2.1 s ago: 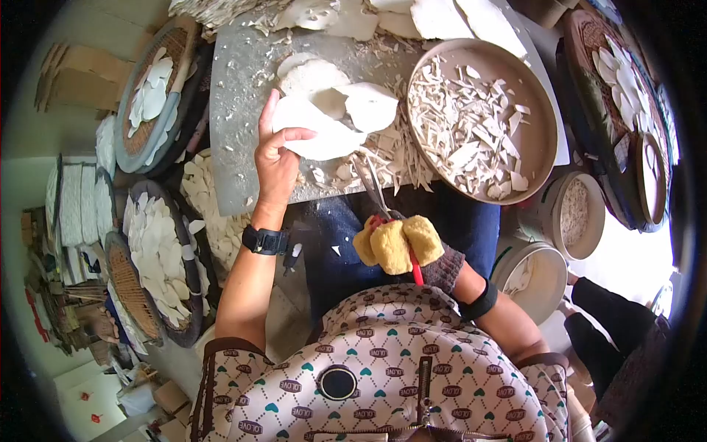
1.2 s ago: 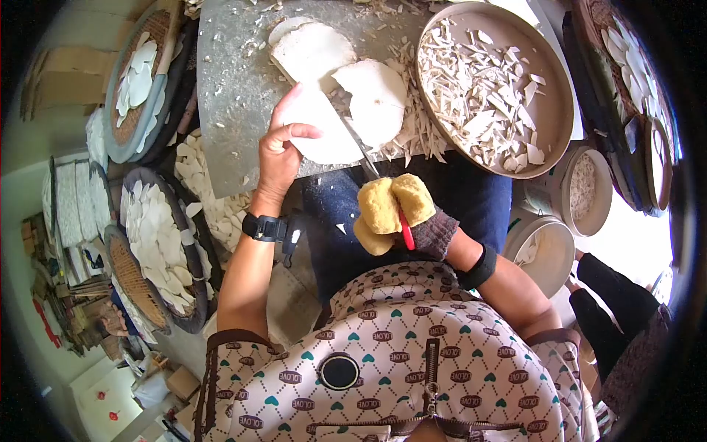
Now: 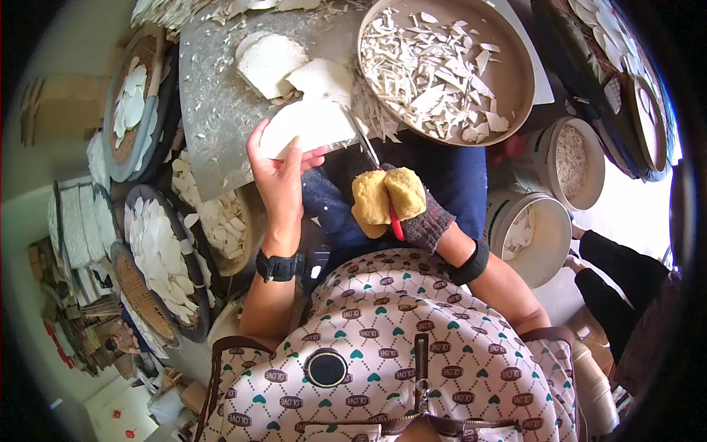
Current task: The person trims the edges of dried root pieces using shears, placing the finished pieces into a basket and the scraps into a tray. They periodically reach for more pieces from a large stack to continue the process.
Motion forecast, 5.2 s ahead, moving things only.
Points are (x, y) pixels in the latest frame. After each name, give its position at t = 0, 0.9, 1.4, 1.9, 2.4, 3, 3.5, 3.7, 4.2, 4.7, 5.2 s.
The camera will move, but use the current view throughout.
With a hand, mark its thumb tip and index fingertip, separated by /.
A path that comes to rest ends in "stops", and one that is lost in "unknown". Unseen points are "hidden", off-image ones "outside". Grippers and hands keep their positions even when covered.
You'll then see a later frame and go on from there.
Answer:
red shears with yellow padded handles: (379, 175) (352, 180) (348, 172) (342, 171) (348, 172) (333, 180) (328, 209) (337, 200) (306, 205) (320, 214) (352, 216)
oval white root slice: (309, 128) (288, 142) (295, 146) (291, 145) (282, 160) (282, 178) (249, 222) (178, 247) hidden hidden hidden
left hand: (297, 140)/(270, 122) (274, 145)/(254, 124) (280, 148)/(263, 124) (278, 144)/(266, 121) (270, 160)/(266, 131) (271, 174)/(275, 148) (238, 215)/(235, 187) (175, 250)/(172, 240) (177, 256)/(177, 252) (200, 179)/(202, 168) (299, 101)/(299, 98)
right hand: (372, 205)/(365, 188) (347, 208)/(339, 194) (343, 198)/(336, 188) (339, 199)/(325, 187) (365, 172)/(344, 172) (330, 214)/(320, 203) (338, 227)/(329, 224) (346, 208)/(336, 211) (315, 209)/(311, 214) (329, 247)/(321, 225) (355, 230)/(344, 223)

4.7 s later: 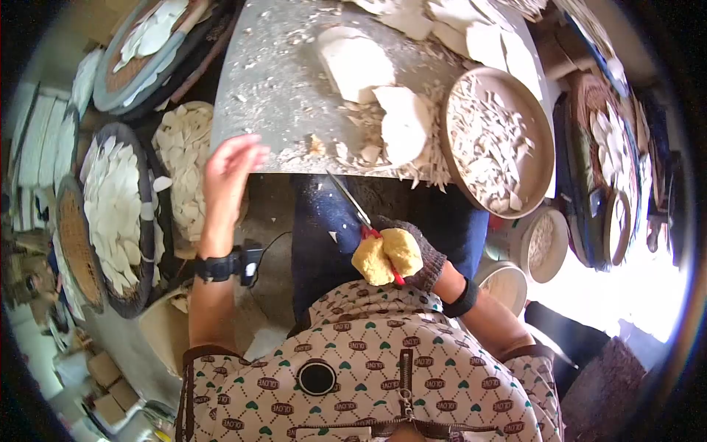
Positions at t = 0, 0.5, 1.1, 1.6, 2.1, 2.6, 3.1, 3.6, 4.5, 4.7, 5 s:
red shears with yellow padded handles: (373, 235) (412, 247) (416, 219) (423, 222) (402, 202) (398, 196) (397, 203) (407, 206) (410, 210) (413, 212) (430, 209)
notched white root slice: (403, 123) (408, 114) (389, 136) (380, 143) (392, 135) (381, 132) (399, 133) stops
small white cut root piece: hidden hidden hidden hidden hidden hidden (366, 161) (372, 154) (383, 170) (384, 172) (410, 168)
left hand: (254, 148)/(257, 136) (393, 122)/(391, 118) (368, 162)/(383, 146) (352, 143)/(347, 137) (369, 148)/(359, 126) (365, 141)/(357, 123) (368, 156)/(366, 139) (374, 158)/(357, 133) (385, 167)/(384, 149) (386, 168)/(388, 154) (407, 160)/(409, 143)
right hand: (375, 270)/(369, 245) (410, 260)/(403, 252) (419, 227)/(407, 226) (435, 229)/(418, 227) (391, 232)/(385, 216) (389, 226)/(383, 210) (389, 231)/(383, 211) (394, 239)/(391, 218) (396, 238)/(396, 225) (401, 235)/(398, 229) (419, 228)/(413, 219)

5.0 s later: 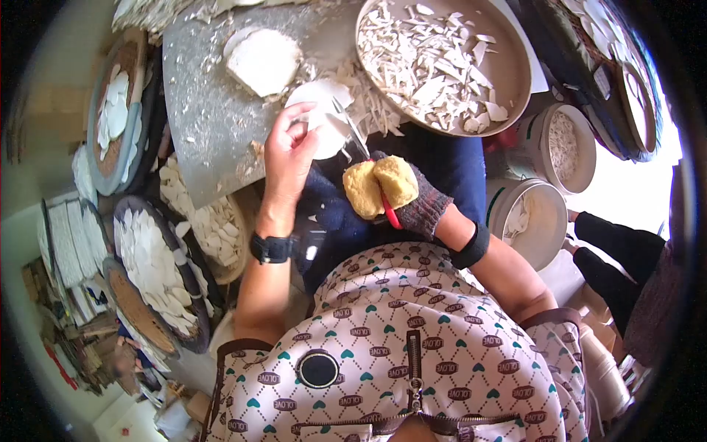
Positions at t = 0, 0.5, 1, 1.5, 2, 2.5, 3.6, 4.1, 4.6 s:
red shears with yellow padded handles: (372, 165) (437, 159) (430, 147) (420, 177) (393, 182) (412, 177) (370, 167) (352, 153) (378, 149)
notched white root slice: (320, 95) (320, 95) (320, 95) (320, 100) (317, 83) (356, 83) (292, 106) (289, 104) (332, 132)
small white cut root piece: (328, 134) (407, 102) (567, 182) hidden hidden hidden hidden hidden hidden
left hand: (319, 128)/(316, 110) (407, 97)/(408, 81) (550, 207)/(572, 169) (315, 112)/(295, 93) (305, 104)/(303, 88) (356, 103)/(347, 85) (283, 106)/(285, 98) (283, 103)/(278, 90) (319, 146)/(308, 116)
right hand: (366, 190)/(357, 183) (423, 186)/(420, 169) (425, 187)/(417, 167) (418, 196)/(407, 184) (407, 180)/(392, 184) (423, 174)/(410, 176) (379, 194)/(362, 178) (346, 185)/(337, 169) (369, 174)/(361, 161)

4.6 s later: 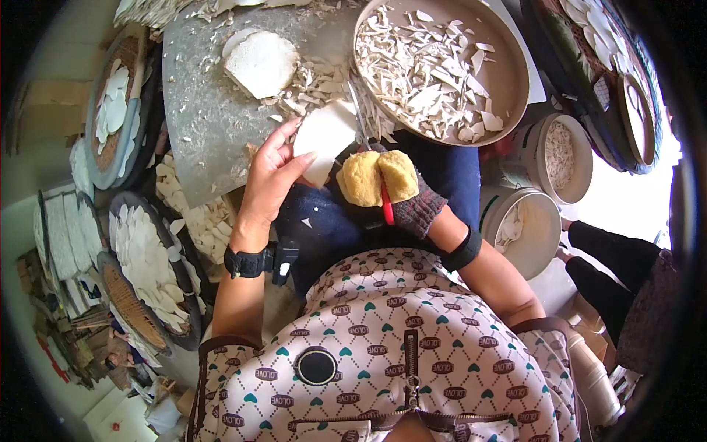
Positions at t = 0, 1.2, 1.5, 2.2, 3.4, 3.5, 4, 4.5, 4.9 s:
red shears with yellow padded handles: (370, 156) (359, 168) (356, 170) (354, 166) (351, 167) (351, 169) (345, 181) (360, 196) (377, 208)
notched white root slice: (325, 138) (300, 133) (294, 129) (301, 140) (300, 157) (283, 149) (275, 133) (323, 151) hidden
left hand: (311, 152)/(302, 122) (296, 136)/(269, 116) (290, 132)/(266, 113) (295, 139)/(283, 118) (299, 153)/(298, 126) (286, 144)/(271, 117) (280, 133)/(260, 114) (304, 151)/(324, 110) (557, 44)/(571, 14)
right hand: (360, 181)/(353, 168) (354, 194)/(343, 185) (351, 193)/(342, 183) (346, 197)/(339, 180) (345, 199)/(336, 187) (343, 201)/(335, 186) (353, 192)/(336, 188) (360, 204)/(359, 215) (377, 236)/(375, 212)

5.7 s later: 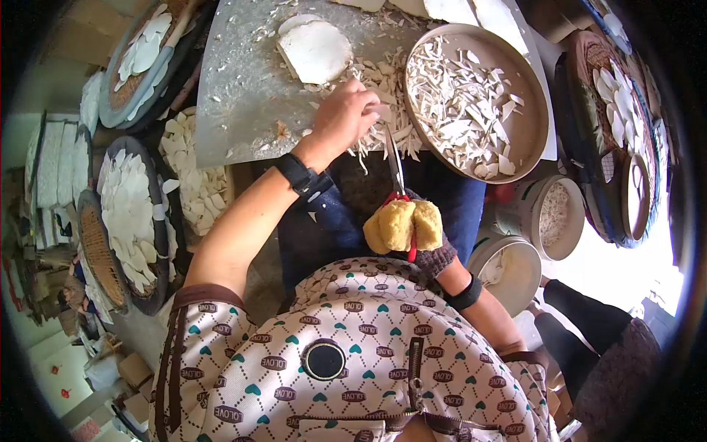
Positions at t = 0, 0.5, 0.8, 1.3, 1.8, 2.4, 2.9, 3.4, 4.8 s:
red shears with yellow padded handles: (400, 202) (368, 193) (355, 198) (367, 207) (323, 243) (337, 230) (357, 216) (367, 226) (343, 242)
tiny white root fragment: (380, 112) (315, 123) (314, 146) (202, 192) hidden hidden hidden hidden hidden
broad rough-edged root slice: (316, 52) (316, 52) (316, 52) (316, 52) (316, 52) (316, 52) (316, 52) (314, 47) (193, 316)
left hand: (378, 113)/(374, 104) (302, 124)/(299, 115) (308, 147)/(301, 143) (193, 191)/(191, 185) (244, 142)/(266, 65) (236, 167)/(244, 161) (302, 76)/(305, 60) (311, 82)/(321, 72) (198, 321)/(199, 309)
right hand: (412, 208)/(399, 201) (383, 196)/(367, 195) (367, 198)/(351, 202) (376, 221)/(361, 221) (333, 270)/(329, 262) (344, 249)/(336, 242) (369, 216)/(356, 217) (378, 217)/(365, 227) (345, 269)/(342, 262)

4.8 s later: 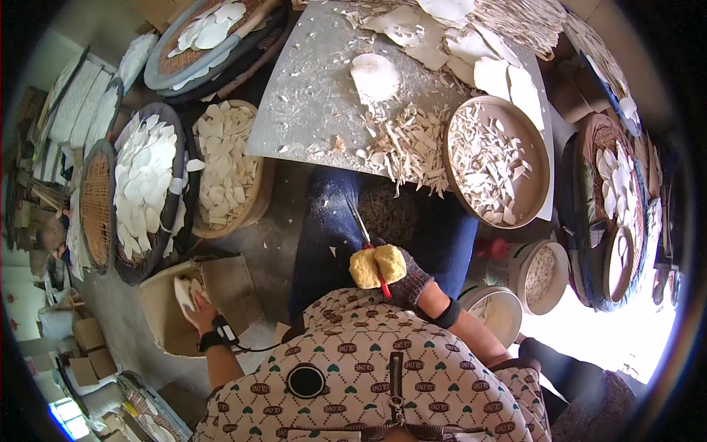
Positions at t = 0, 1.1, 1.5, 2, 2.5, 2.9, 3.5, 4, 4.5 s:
red shears with yellow padded handles: (371, 249) (424, 211) (405, 210) (408, 213) (397, 222) (397, 223) (387, 231) (387, 250) (383, 244)
large round root slice: (376, 78) (386, 70) (390, 124) (361, 116) (356, 130) (341, 140) (171, 310) hidden hidden
left hand: (192, 298)/(196, 287) (366, 82)/(368, 84) (371, 145)/(365, 127) (343, 122)/(341, 113) (338, 143)/(337, 142) (321, 153)/(322, 146) (180, 283)/(176, 278) (111, 200)/(211, 81) (353, 181)/(461, 94)
right hand: (368, 272)/(365, 266) (435, 221)/(421, 213) (413, 205)/(399, 205) (413, 217)/(403, 215) (401, 227)/(390, 228) (403, 224)/(389, 225) (399, 231)/(383, 236) (380, 255)/(374, 250) (390, 241)/(379, 244)

